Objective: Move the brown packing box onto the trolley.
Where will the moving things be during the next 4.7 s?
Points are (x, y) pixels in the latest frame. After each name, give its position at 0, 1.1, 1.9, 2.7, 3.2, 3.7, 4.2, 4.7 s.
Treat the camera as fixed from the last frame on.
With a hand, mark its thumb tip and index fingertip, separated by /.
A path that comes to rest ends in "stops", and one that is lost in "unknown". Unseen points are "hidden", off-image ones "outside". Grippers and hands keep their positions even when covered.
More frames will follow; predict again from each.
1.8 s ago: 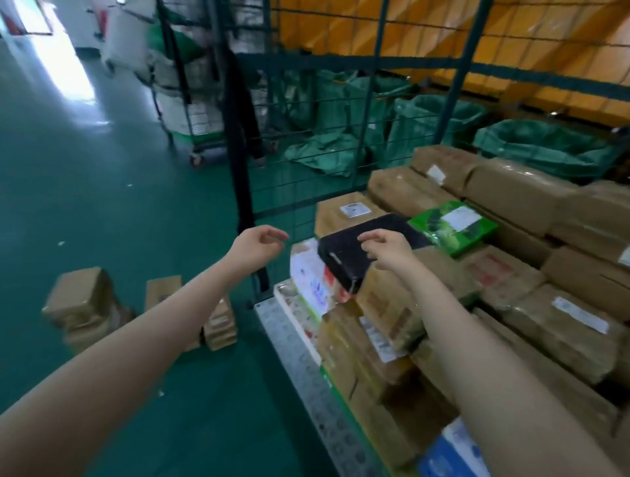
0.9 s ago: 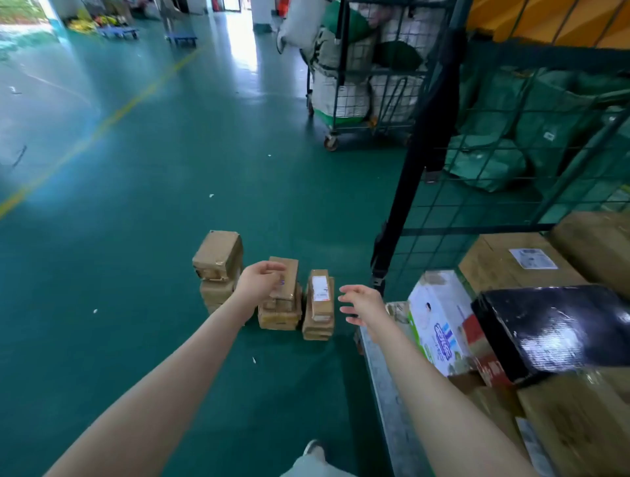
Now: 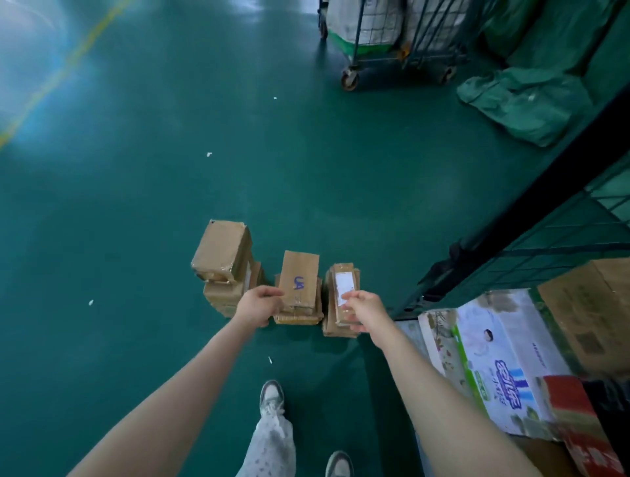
brown cardboard box with blue UA lettering: (299, 281) (299, 277) (297, 260) (315, 195) (366, 260) outside outside hidden
left hand: (277, 301)/(283, 293) (283, 290)/(276, 288) (298, 274)/(284, 272) (299, 211)/(284, 206) (345, 280)/(328, 266) outside outside unknown
right hand: (352, 302)/(340, 297) (313, 301)/(320, 297) (312, 277)/(317, 269) (330, 222)/(344, 212) (385, 295)/(404, 287) outside unknown

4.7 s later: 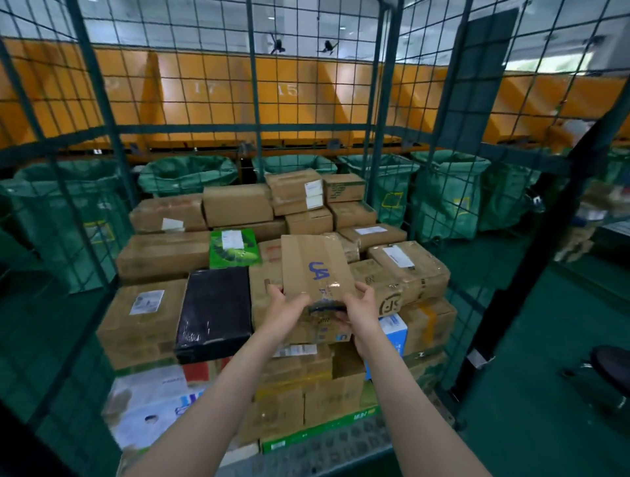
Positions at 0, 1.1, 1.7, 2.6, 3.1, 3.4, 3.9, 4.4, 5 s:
brown cardboard box with blue UA lettering: (317, 280) (380, 219) (372, 199) (367, 190) (363, 188) (359, 190) (363, 185) (363, 191) (363, 191)
left hand: (312, 296)/(287, 285) (379, 225)/(359, 223) (366, 202)/(355, 198) (362, 193)/(352, 192) (355, 193)/(351, 186) (346, 192)/(345, 184) (350, 180)/(345, 176) (344, 164)/(340, 163) (305, 217)/(306, 212)
right hand: (340, 292)/(351, 283) (394, 229)/(399, 225) (377, 206)/(389, 204) (363, 206)/(371, 201) (358, 199)/(356, 198) (379, 187)/(389, 187) (375, 180)/(381, 179) (365, 168)/(360, 167) (324, 205)/(323, 201)

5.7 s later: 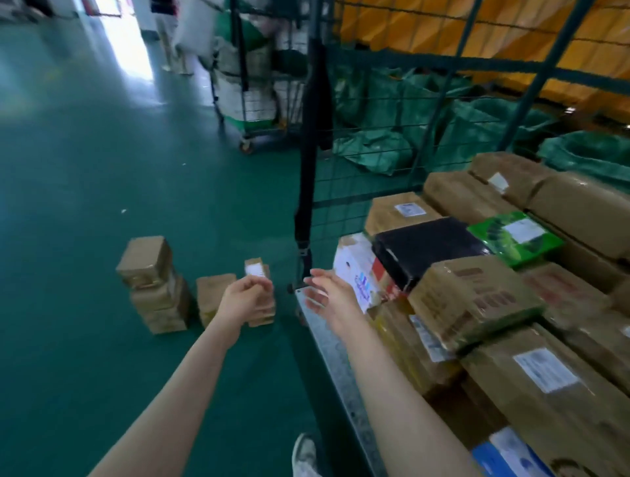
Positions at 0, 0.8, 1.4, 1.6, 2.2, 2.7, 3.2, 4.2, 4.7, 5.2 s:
worn brown box with taped corners: (146, 261) (146, 261) (146, 261) (146, 261) (146, 261) (146, 261) (147, 258) (174, 191) (204, 197) (241, 231)
left hand: (259, 290)/(270, 290) (201, 267)/(207, 258) (130, 260)/(134, 252) (96, 260)/(101, 252) (111, 244)/(117, 238) (124, 237)/(130, 236) (123, 261)/(115, 267) (153, 196)/(149, 197) (186, 202)/(189, 204) (228, 237)/(236, 238)
right hand: (312, 283)/(310, 275) (251, 249)/(247, 244) (177, 238)/(174, 234) (153, 237)/(148, 233) (162, 238)/(158, 237) (162, 237)/(159, 239) (154, 259)/(163, 264) (167, 202)/(183, 203) (196, 213)/(210, 218) (232, 250)/(249, 258)

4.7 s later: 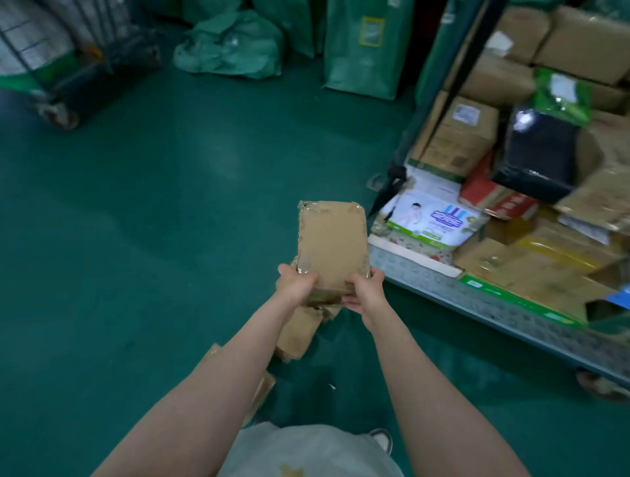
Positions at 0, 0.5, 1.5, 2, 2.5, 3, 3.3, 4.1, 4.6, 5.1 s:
worn brown box with taped corners: (333, 248) (493, 262) outside outside outside outside outside outside hidden hidden
left hand: (319, 274)/(299, 272) (465, 280)/(438, 270) outside outside outside outside outside outside outside (583, 275)/(602, 274)
right hand: (349, 278)/(360, 269) (503, 292)/(512, 284) outside outside outside outside outside outside outside (577, 243)/(582, 243)

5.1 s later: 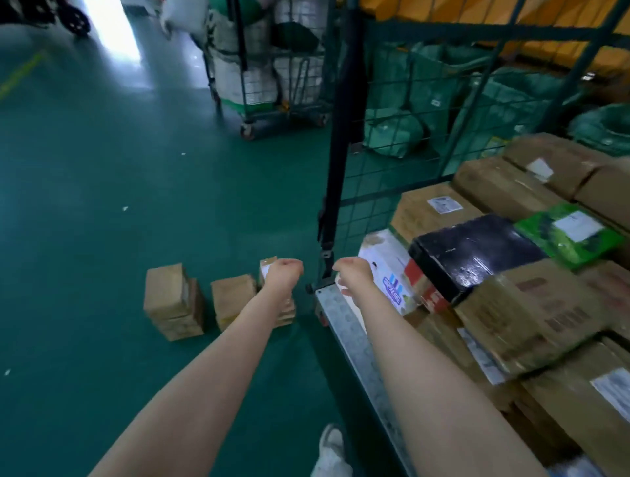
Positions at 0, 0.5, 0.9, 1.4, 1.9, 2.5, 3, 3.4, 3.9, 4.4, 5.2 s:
plain brown cardboard box: (170, 294) (170, 294) (170, 294) (170, 294) (170, 294) (169, 293) (168, 285) (174, 233) (192, 171) (280, 176) (534, 276)
left hand: (297, 273)/(298, 273) (229, 244)/(231, 238) (211, 254)/(216, 250) (169, 252)/(173, 255) (127, 251)/(132, 253) (148, 288)/(141, 289) (156, 288)/(151, 292) (152, 234)/(147, 236) (159, 176)/(155, 174) (233, 187)/(232, 178) (457, 276)/(464, 255)
right hand: (334, 268)/(331, 267) (259, 241)/(255, 238) (239, 243)/(234, 242) (207, 247)/(201, 249) (166, 241)/(162, 243) (185, 276)/(188, 276) (171, 280)/(183, 273) (171, 234)/(184, 227) (184, 175)/(197, 168) (269, 187)/(285, 180) (527, 316)/(563, 316)

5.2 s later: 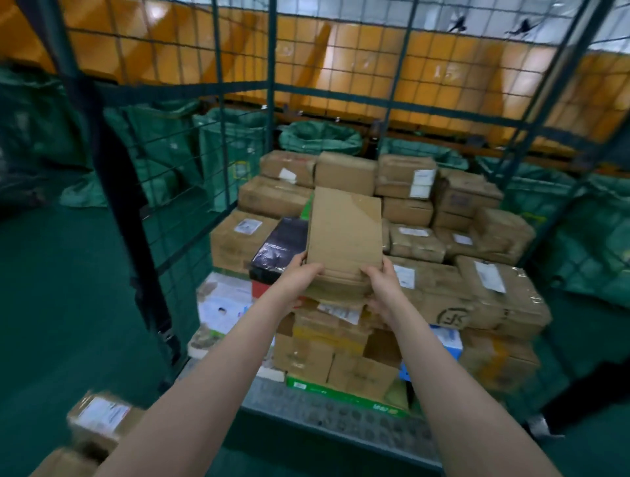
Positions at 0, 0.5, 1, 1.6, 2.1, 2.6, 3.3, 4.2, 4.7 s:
plain brown cardboard box: (345, 241) (419, 222) (446, 215) (472, 210) (468, 210) (465, 209) (464, 222) stops
left hand: (322, 266)/(313, 251) (400, 227)/(393, 223) (430, 215)/(421, 213) (461, 206)/(459, 209) (457, 198)/(452, 204) (452, 198)/(446, 201) (454, 214)/(447, 217) (428, 203)/(422, 208) (376, 206)/(378, 209)
right hand: (362, 265)/(373, 253) (430, 238)/(446, 234) (458, 225)/(469, 221) (485, 205)/(484, 203) (482, 205)/(488, 204) (480, 203)/(483, 203) (482, 223)/(481, 224) (445, 212)/(439, 215) (396, 215)/(392, 217)

